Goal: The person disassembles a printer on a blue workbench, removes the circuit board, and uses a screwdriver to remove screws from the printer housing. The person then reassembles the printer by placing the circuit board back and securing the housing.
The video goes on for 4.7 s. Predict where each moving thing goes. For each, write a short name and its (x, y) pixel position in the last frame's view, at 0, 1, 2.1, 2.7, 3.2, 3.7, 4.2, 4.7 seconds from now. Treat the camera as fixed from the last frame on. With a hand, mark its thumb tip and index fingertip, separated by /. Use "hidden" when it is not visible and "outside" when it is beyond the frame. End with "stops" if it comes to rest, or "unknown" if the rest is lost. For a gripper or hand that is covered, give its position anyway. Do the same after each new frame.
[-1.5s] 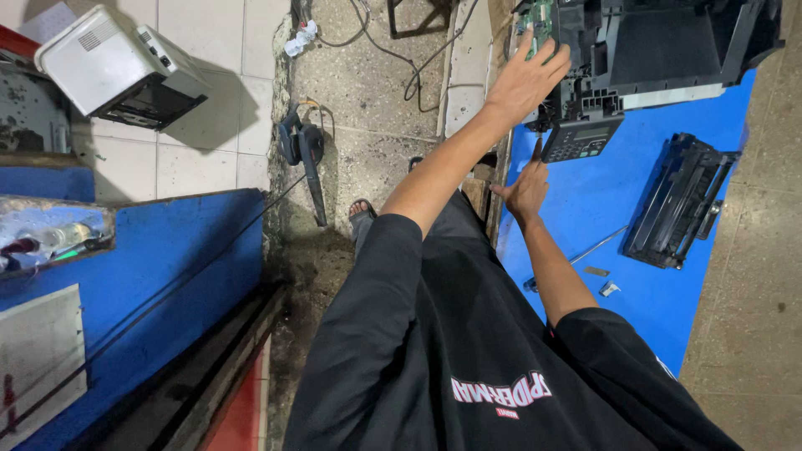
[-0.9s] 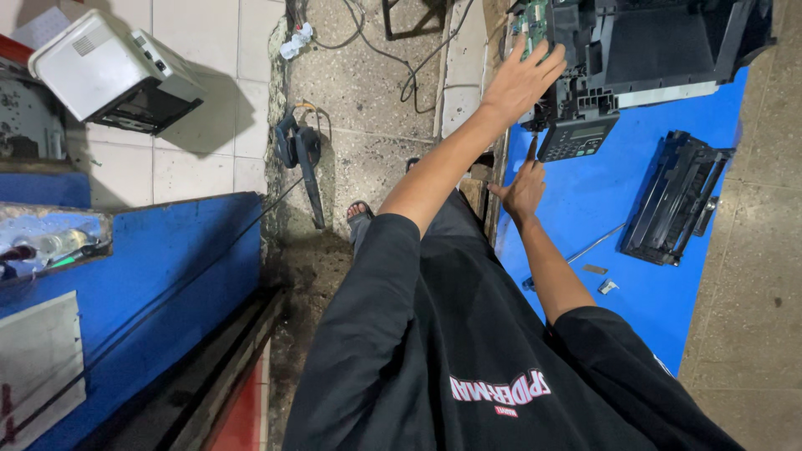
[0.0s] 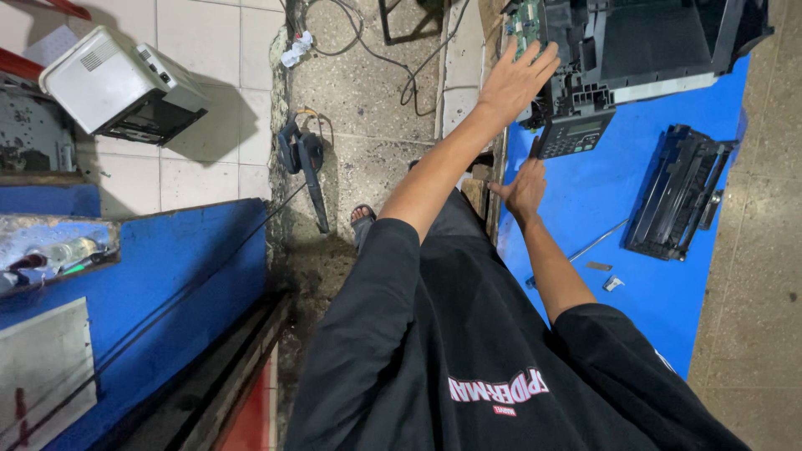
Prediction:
partly disassembled black printer with green circuit board: (637, 45) (637, 45) (637, 45) (637, 45) (675, 38) (637, 66) (643, 52) (624, 83)
black power cord: (410, 85) (410, 85) (410, 85) (410, 85) (410, 85) (424, 98) (416, 80) (395, 40)
left hand: (527, 82)/(555, 55) (525, 78)/(553, 53) (526, 85)/(551, 59) (523, 77)/(563, 50) (524, 42)/(527, 32) (519, 53)/(502, 69) (507, 51)/(494, 67) (506, 29)/(494, 42)
right hand: (489, 187)/(541, 139) (490, 188)/(537, 137) (489, 191)/(537, 141) (565, 182)/(580, 168) (620, 36)/(668, 9) (594, 8)/(656, 5) (581, 16)/outside (574, 18)/(634, 10)

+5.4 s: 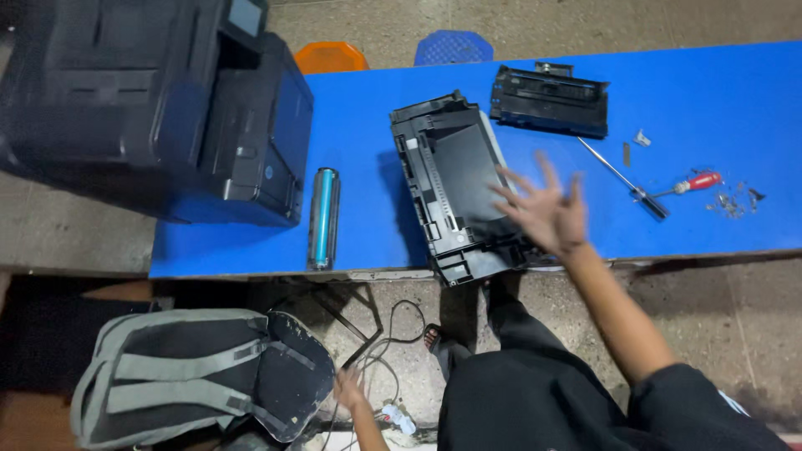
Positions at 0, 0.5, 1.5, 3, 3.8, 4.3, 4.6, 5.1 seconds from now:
partly disassembled black printer with green circuit board: (457, 188) (453, 202) (550, 159) (575, 137) (571, 131) (557, 131) (557, 132) (570, 128)
left hand: (336, 359)/(336, 359) (392, 244)/(397, 242) (470, 184)/(472, 184) (489, 144)/(486, 142) (526, 186)/(523, 178) (517, 176)/(513, 173) (514, 175)/(510, 173) (513, 177)/(505, 172)
right hand: (576, 182)/(539, 150) (519, 205)/(501, 194) (590, 167)/(570, 169) (624, 129)/(592, 136) (620, 122)/(588, 125) (608, 108)/(570, 115) (603, 107)/(563, 116) (619, 112)/(585, 118)

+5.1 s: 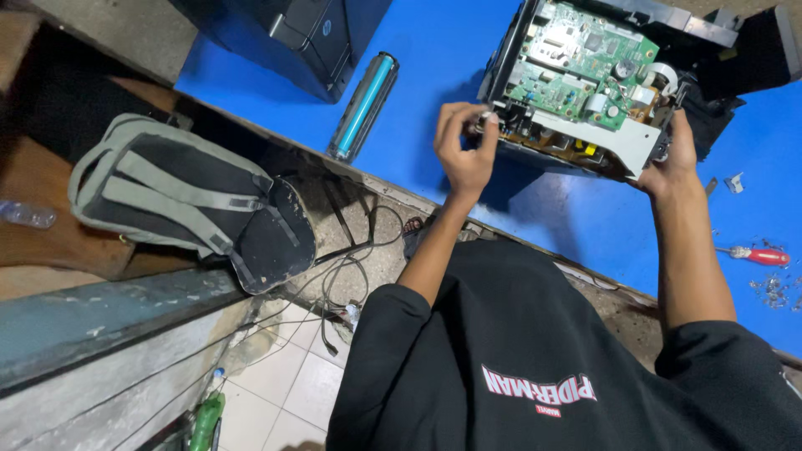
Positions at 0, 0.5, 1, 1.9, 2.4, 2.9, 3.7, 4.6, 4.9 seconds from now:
partly disassembled black printer with green circuit board: (585, 85) (577, 95) (578, 119) (557, 139) (559, 140) (556, 137) (542, 129) (479, 155) (470, 164)
left hand: (492, 116)/(486, 109) (483, 101)/(485, 86) (478, 117)/(477, 81) (471, 128)/(484, 130) (456, 171)/(465, 122) (457, 162)/(460, 114) (436, 113)/(468, 71) (469, 177)/(441, 96) (470, 171)/(443, 101)
right hand: (673, 98)/(633, 94) (672, 123)/(637, 118) (707, 160)/(676, 170) (684, 196)/(656, 175) (667, 178)/(644, 160) (661, 172)/(645, 158) (606, 183)/(634, 164) (615, 202)/(603, 192) (615, 204)/(604, 193)

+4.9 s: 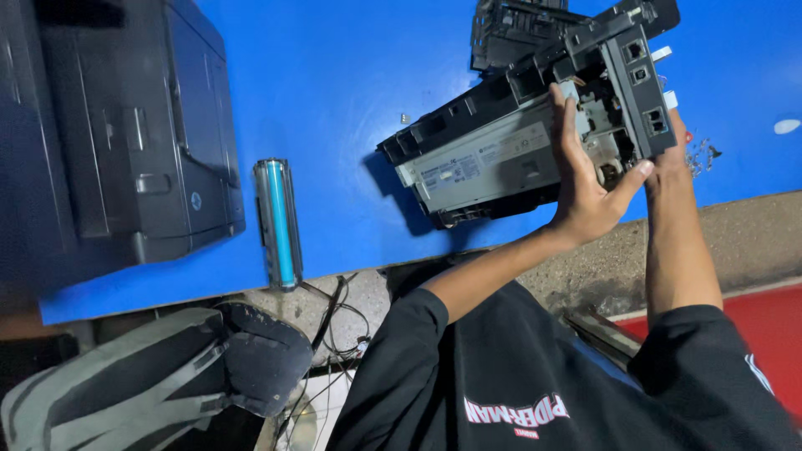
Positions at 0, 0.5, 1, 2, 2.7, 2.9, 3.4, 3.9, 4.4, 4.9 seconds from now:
partly disassembled black printer with green circuit board: (533, 135) (534, 139) (543, 127) (528, 122) (530, 103) (536, 102) (537, 120) (556, 120) (546, 119) (541, 118)
left hand: (650, 159)/(571, 102) (657, 191)/(590, 129) (679, 203)/(630, 134) (690, 170)/(613, 86) (626, 169)/(614, 90) (603, 170)/(604, 98) (569, 171)/(573, 128) (544, 151)/(544, 145) (539, 148)/(542, 147) (538, 165)/(480, 81)
right hand: (669, 91)/(641, 85) (650, 78)/(629, 76) (629, 61)/(609, 65) (606, 81)/(588, 79) (616, 84)/(592, 76) (617, 89)/(592, 81) (588, 106)/(564, 97) (618, 98)/(584, 82) (611, 96)/(580, 80) (609, 107)/(578, 89)

